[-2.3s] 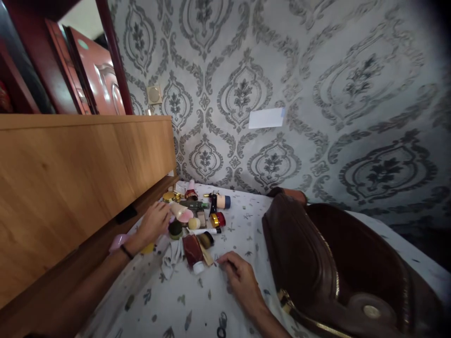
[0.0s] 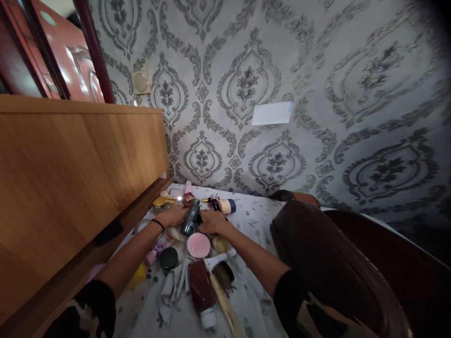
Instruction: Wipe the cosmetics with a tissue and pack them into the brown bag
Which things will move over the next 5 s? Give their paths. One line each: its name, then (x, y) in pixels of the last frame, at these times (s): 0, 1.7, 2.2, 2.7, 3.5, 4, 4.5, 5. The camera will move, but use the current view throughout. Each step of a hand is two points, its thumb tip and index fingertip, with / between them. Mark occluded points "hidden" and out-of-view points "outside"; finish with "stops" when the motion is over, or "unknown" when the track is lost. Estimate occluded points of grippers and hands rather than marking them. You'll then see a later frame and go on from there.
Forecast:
right hand: (200, 227)/(200, 217) (197, 220)/(200, 213) (206, 221)/(204, 218) (211, 249)/(203, 241) (227, 275)/(218, 268) (232, 270)/(222, 268) stops

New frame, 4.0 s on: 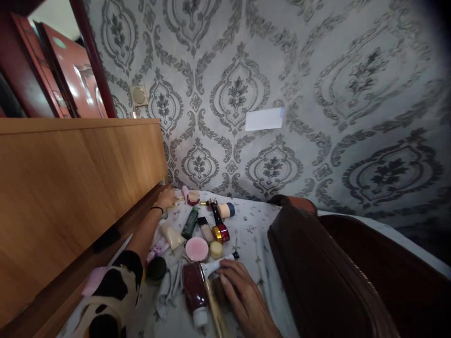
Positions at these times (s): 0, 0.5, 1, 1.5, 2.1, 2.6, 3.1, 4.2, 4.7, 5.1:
gold compact with glitter lid: hidden hidden hidden (235, 273) (262, 326) (252, 325) (253, 322) (250, 317) (235, 288) (245, 305)
white tissue: (170, 287) (170, 287) (170, 287) (170, 287) (170, 287) (170, 287) (170, 287) (171, 281) (183, 234) (205, 273)
slim black cosmetic tube: (216, 214) (216, 214) (216, 214) (216, 214) (216, 214) (216, 214) (219, 222) stops
left hand: (177, 197)/(176, 192) (180, 198)/(179, 194) (185, 200)/(183, 191) (232, 296)/(237, 259) (203, 199)/(203, 194) (206, 198)/(209, 192) (204, 215)/(212, 213) (173, 268)/(172, 273) (180, 226)/(178, 234) (203, 265)/(200, 263)
right hand: (224, 278)/(215, 276) (226, 279)/(216, 277) (226, 277)/(215, 275) (241, 274)/(233, 260) (274, 313)/(260, 295) (268, 306)/(253, 291) (267, 305)/(254, 291) (262, 315)/(256, 293) (241, 285)/(240, 281) (249, 305)/(248, 288)

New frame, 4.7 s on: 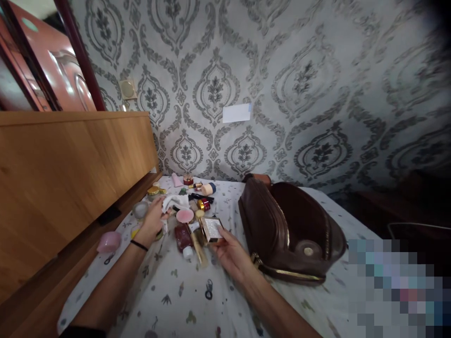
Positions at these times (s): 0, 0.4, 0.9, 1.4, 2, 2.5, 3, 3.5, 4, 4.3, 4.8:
gold compact with glitter lid: (211, 229) (217, 236) (218, 238) (214, 238) (214, 260) (211, 271) (215, 255) (214, 251) (211, 250) (215, 243) (212, 243)
white tissue: (175, 202) (191, 224) (189, 226) (193, 221) (211, 248) (207, 251) (203, 254) (204, 236) (192, 231) (201, 236) (194, 248)
left hand: (172, 195)/(171, 202) (190, 218)/(188, 218) (192, 228)/(189, 224) (188, 219)/(187, 226) (204, 235)/(212, 236) unknown
right hand: (215, 226)/(215, 226) (219, 234)/(220, 228) (220, 236)/(222, 231) (219, 238)/(221, 231) (219, 247)/(217, 238) (213, 260)/(207, 252) (219, 246)/(213, 235) (221, 241)/(216, 231) (216, 247)/(213, 239) (219, 242)/(216, 234) (222, 236)/(216, 244)

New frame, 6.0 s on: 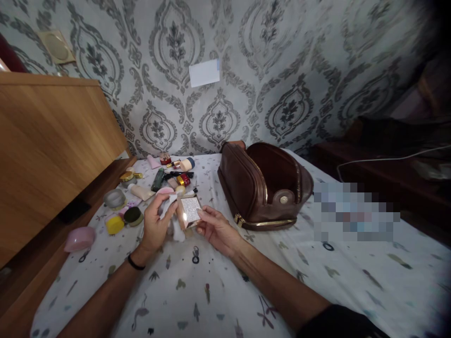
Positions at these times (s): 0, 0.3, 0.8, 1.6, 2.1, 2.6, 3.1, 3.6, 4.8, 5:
gold compact with glitter lid: (189, 212) (192, 208) (198, 209) (203, 215) (204, 205) (201, 213) (199, 203) (207, 207) (198, 206) (195, 209)
white tissue: (171, 212) (178, 209) (186, 213) (193, 203) (186, 221) (193, 201) (210, 218) (200, 214) (178, 218) (175, 218)
left hand: (176, 202)/(175, 198) (189, 218)/(182, 189) (186, 215)/(193, 203) (187, 220)/(200, 203) (184, 213)/(191, 197) (186, 220)/(197, 201) (195, 233)/(212, 229) (185, 221)/(195, 226) (183, 208)/(184, 199) (178, 205)/(181, 197)
right hand: (197, 211)/(200, 210) (198, 210)/(199, 197) (203, 205)/(198, 200) (205, 201)/(198, 206) (212, 197)/(201, 200) (202, 202)/(195, 205) (208, 198)/(201, 205) (216, 195)/(203, 199) (206, 201)/(205, 199) (199, 211)/(200, 204)

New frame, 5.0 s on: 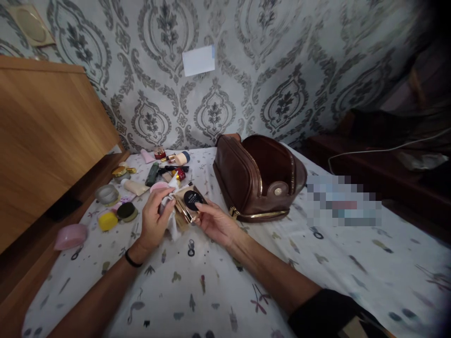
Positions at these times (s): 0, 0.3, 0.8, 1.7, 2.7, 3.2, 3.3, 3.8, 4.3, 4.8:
gold compact with glitter lid: (190, 203) (192, 202) (194, 200) (193, 202) (193, 211) (192, 197) (192, 196) (197, 196) (199, 190) (204, 192)
white tissue: (169, 212) (173, 202) (179, 207) (178, 203) (189, 195) (204, 208) (201, 206) (182, 200) (203, 211) (186, 207)
left hand: (173, 199)/(176, 191) (183, 211)/(178, 186) (183, 207)/(183, 193) (187, 216)/(184, 194) (181, 214)/(195, 204) (190, 226)/(207, 215) (187, 224)/(203, 212) (178, 207)/(187, 193) (188, 223)/(204, 218) (177, 210)/(187, 206)
right hand: (194, 204)/(194, 197) (194, 204)/(195, 190) (202, 193)/(202, 193) (195, 203)/(196, 191) (193, 202)/(194, 200) (197, 202)/(191, 210) (198, 199)/(189, 207) (208, 190)/(198, 191) (208, 190)/(198, 193) (208, 195)/(205, 177)

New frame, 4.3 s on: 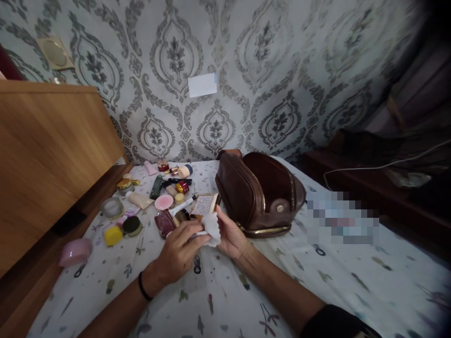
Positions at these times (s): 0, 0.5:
white tissue: (210, 228) (192, 222)
left hand: (196, 240)/(212, 235) (184, 226)/(193, 222)
right hand: (214, 207)/(205, 209) (216, 213)/(211, 193)

